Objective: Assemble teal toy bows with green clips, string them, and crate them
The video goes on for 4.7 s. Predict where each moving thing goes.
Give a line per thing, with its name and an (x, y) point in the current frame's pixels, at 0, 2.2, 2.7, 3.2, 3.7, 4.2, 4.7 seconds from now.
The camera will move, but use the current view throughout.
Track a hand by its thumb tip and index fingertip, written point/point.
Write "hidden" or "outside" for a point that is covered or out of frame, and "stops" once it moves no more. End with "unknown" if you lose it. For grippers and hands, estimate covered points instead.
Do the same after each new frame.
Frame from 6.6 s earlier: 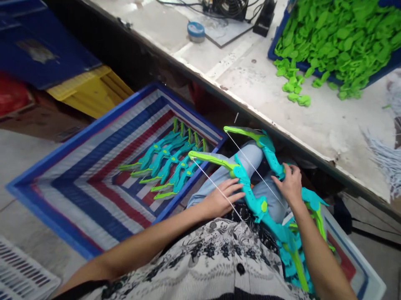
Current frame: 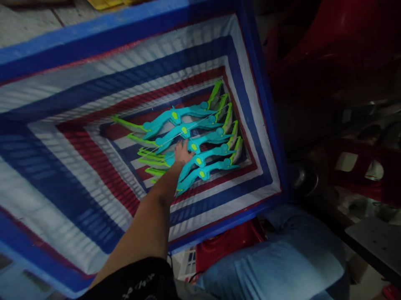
teal toy bow with green tips: hidden hidden (244, 291) outside hidden outside outside
left hand: (194, 151)/(187, 141) outside/(294, 290) outside/(295, 299) outside unknown

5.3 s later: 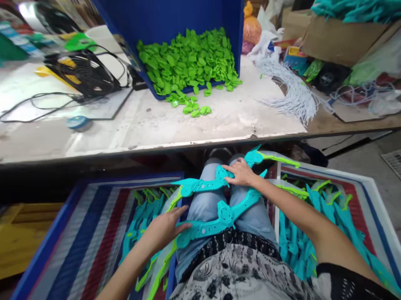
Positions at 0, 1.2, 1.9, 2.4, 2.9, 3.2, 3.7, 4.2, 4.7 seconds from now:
teal toy bow with green tips: (222, 177) (225, 171) (225, 166) (229, 168) (230, 167) (230, 166) (227, 173) stops
small green clip: hidden (221, 115) (229, 138) (227, 170) (229, 170) (230, 171) hidden hidden hidden
small green clip: hidden (212, 115) (212, 115) (212, 115) (212, 115) (212, 115) (212, 115) (217, 123) (231, 149)
left hand: (188, 222)/(189, 207) (224, 181)/(225, 162) (227, 163)/(225, 164) (227, 161)/(227, 165) (230, 169)/(225, 165) (230, 168)/(225, 165) (227, 182)/(232, 168) (232, 186)/(232, 165) (228, 165)/(230, 164)
right hand: (225, 180)/(221, 168) (221, 119)/(218, 115) (227, 144)/(224, 137) (228, 174)/(224, 172) (228, 175)/(230, 159) (227, 173)/(230, 163) (220, 121)/(215, 117) (218, 126)/(215, 122) (230, 150)/(231, 148)

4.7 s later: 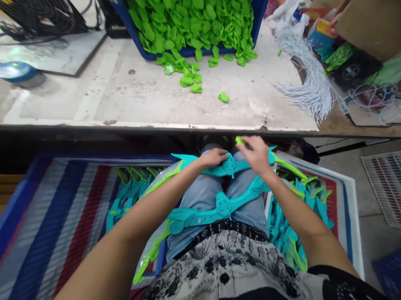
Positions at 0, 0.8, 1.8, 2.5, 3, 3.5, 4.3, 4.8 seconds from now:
teal toy bow with green tips: (223, 206) (223, 206) (223, 206) (236, 200) (235, 200) (234, 199) (234, 198) (234, 192)
small green clip: (239, 141) (231, 164) stops
small green clip: (224, 97) (224, 97) (222, 96) (238, 101) (240, 199) (237, 202) (236, 193) hidden
small green clip: hidden hidden hidden (235, 107) (235, 107) (235, 107) (235, 107) (250, 134)
left hand: (230, 157)/(231, 155) (235, 160)/(232, 160) (229, 178)/(227, 172) (239, 198)/(231, 196) (237, 193)/(233, 193) (243, 196)/(231, 196) (234, 213)/(239, 190) (233, 201)/(234, 187)
right hand: (237, 143)/(238, 139) (229, 166)/(232, 158) (221, 95)/(223, 98) (237, 97)/(237, 93) (238, 202)/(236, 196) (236, 202)/(237, 195) (239, 119)/(237, 118) (251, 133)/(253, 137)

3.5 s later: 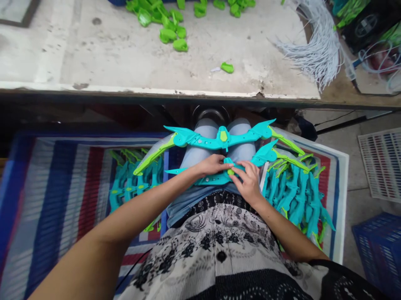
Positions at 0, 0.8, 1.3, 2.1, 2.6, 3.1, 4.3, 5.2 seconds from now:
small green clip: (227, 67) (227, 67) (244, 97) (234, 169) (230, 172) (231, 170) (231, 175) (231, 170)
left hand: (237, 167)/(225, 167) (229, 185)/(234, 163) (227, 172)/(229, 160) (232, 161)/(225, 165) (233, 161)/(229, 165) (232, 161)/(228, 165) (232, 161)/(227, 165) (233, 167)/(224, 164)
right hand: (230, 174)/(231, 167) (231, 82)/(231, 82) (245, 96)/(247, 102) (236, 170)/(234, 169) (230, 169)/(228, 171) (229, 174)/(226, 168) (231, 178)/(227, 174) (227, 172)/(231, 157)

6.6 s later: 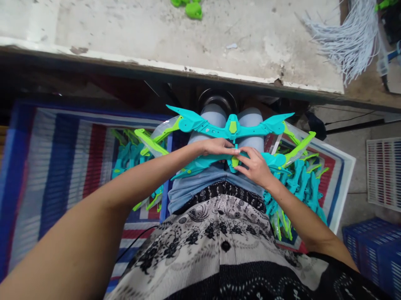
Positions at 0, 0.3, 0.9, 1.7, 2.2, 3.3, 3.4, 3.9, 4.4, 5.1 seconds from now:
teal toy bow with green tips: (234, 160) (233, 159) (234, 158) (234, 159) (234, 157) (225, 158) (227, 157) (226, 156) (226, 154) (223, 151)
white strings: hidden hidden hidden hidden hidden hidden hidden hidden (342, 72) (346, 124)
left hand: (240, 155)/(232, 158) (239, 162)/(231, 157) (240, 162)/(233, 157) (238, 165)/(236, 155) (236, 164)/(233, 153) (221, 168)/(233, 152) (223, 168)/(232, 150) unknown
right hand: (234, 166)/(232, 156) (234, 167)/(233, 151) (232, 169)/(231, 142) (232, 169)/(232, 141) (230, 168)/(232, 143) (230, 49)/(230, 50) (236, 46)/(233, 48) (399, 86)/(394, 87) (346, 71)/(346, 77) (334, 147)/(329, 147)

